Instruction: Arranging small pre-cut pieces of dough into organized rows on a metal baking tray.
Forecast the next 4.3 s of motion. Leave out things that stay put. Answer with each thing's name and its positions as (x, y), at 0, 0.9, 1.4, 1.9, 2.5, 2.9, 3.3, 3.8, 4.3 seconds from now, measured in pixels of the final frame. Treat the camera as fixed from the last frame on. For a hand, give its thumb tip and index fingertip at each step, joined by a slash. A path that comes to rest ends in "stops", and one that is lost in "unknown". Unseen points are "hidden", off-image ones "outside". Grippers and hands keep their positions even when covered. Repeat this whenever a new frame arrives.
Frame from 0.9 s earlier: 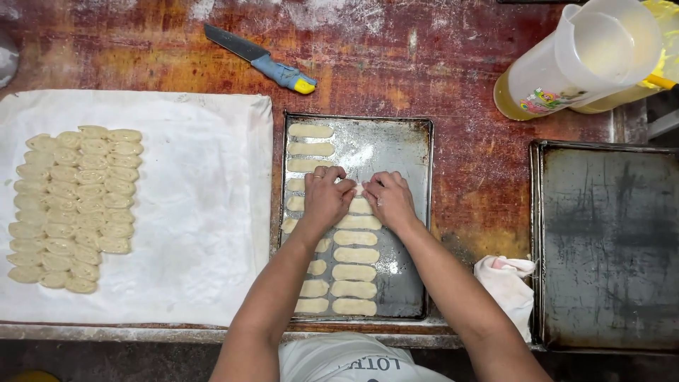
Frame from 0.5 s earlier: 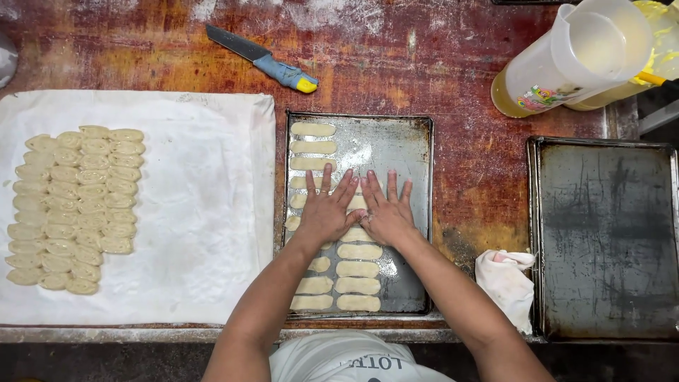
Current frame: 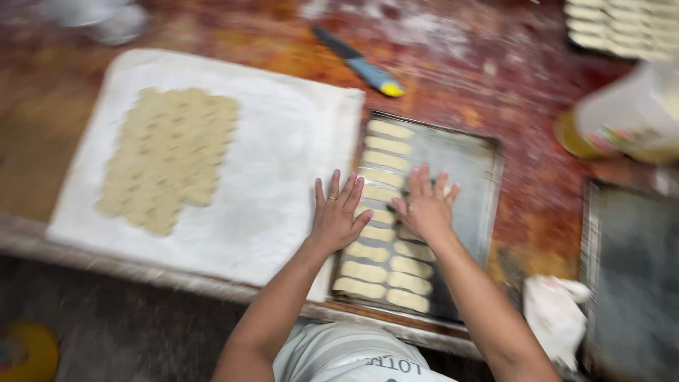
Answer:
oval dough piece: (196, 197) (216, 202) (424, 176) (423, 176) (427, 187) (429, 170) (429, 170) (429, 170) hidden
oval dough piece: (201, 185) (201, 185) (201, 185) (201, 185) (201, 185) (201, 185) (203, 180) (228, 198) (431, 159)
left hand: (368, 209)/(360, 178) (214, 206)/(213, 201) (418, 181)/(420, 171) (424, 174)/(422, 170) (450, 191)/(432, 167) (288, 193)/(276, 169) (202, 184)/(204, 182) (234, 201)/(235, 198) (423, 166)/(428, 154)
right hand: (390, 198)/(410, 173) (217, 208)/(222, 205) (427, 179)/(428, 171) (434, 178)/(433, 176) (432, 193)/(438, 170) (310, 196)/(313, 175) (212, 190)/(213, 187) (235, 203)/(239, 199) (434, 165)/(435, 156)

